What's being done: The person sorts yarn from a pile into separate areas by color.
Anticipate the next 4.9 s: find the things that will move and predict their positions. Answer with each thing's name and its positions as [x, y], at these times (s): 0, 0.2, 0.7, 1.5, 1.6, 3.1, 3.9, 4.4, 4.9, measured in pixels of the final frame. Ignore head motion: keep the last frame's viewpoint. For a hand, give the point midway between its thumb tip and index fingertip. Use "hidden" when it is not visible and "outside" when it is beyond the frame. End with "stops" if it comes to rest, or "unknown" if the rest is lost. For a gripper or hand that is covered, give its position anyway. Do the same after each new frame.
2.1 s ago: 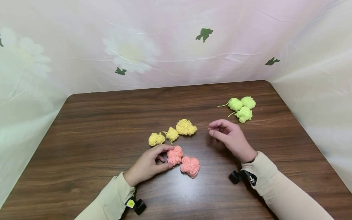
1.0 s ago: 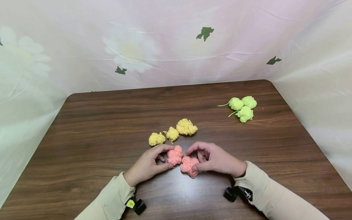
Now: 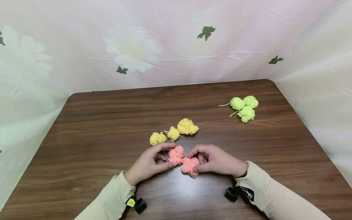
small lumpy yellow yarn ball: [157, 139] [157, 139] [157, 139] [159, 139] [159, 138] [144, 130] [120, 124] [107, 124] [105, 125]
left hand: [177, 157] [176, 156] [168, 144] [163, 140] [162, 140] [145, 131] [120, 123] [107, 123] [105, 125]

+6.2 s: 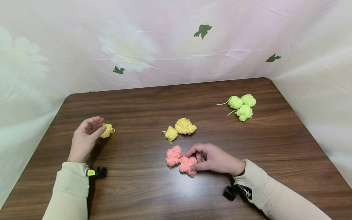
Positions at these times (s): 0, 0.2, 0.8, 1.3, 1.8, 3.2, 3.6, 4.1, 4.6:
left hand: [104, 123] [105, 121] [119, 123] [129, 127] [141, 131] [170, 132] [176, 133] [175, 133] [172, 130]

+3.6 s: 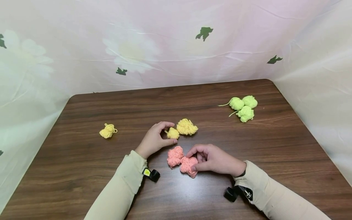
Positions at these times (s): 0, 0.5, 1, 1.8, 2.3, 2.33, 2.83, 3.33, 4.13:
small round yellow yarn ball: [173, 133] [171, 133] [169, 130] [155, 123] [141, 118] [139, 118] [123, 116] [104, 116] [92, 126]
left hand: [178, 134] [176, 133] [173, 130] [158, 123] [143, 118] [142, 118] [125, 115] [104, 114] [92, 123]

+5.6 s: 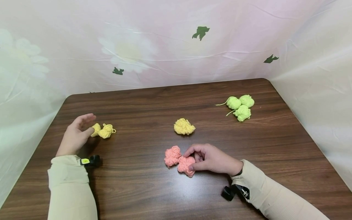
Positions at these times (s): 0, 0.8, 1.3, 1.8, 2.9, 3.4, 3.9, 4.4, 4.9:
left hand: [93, 121] [115, 113] [131, 115] [141, 118] [151, 126] [158, 127] [166, 128] [173, 127] [178, 126]

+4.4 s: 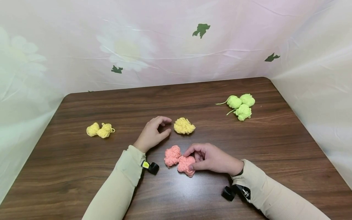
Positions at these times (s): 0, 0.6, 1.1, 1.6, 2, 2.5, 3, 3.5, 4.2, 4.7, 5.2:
large loose yellow yarn ball: [184, 126] [184, 126] [185, 126] [185, 126] [183, 126] [182, 125] [181, 126] [176, 127] [159, 120] [144, 113] [129, 109]
left hand: [173, 126] [178, 125] [184, 126] [186, 128] [184, 129] [182, 127] [181, 129] [177, 130] [159, 125] [142, 120] [130, 113]

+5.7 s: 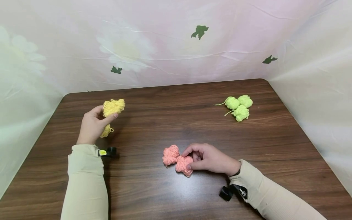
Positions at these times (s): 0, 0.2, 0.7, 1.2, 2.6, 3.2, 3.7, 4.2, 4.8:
large loose yellow yarn ball: [114, 108] [110, 108] [102, 108] [95, 111] [100, 117] [104, 119] stops
left hand: [115, 111] [111, 112] [101, 111] [93, 114] [96, 117] [97, 117] [95, 117] [92, 110] [107, 107]

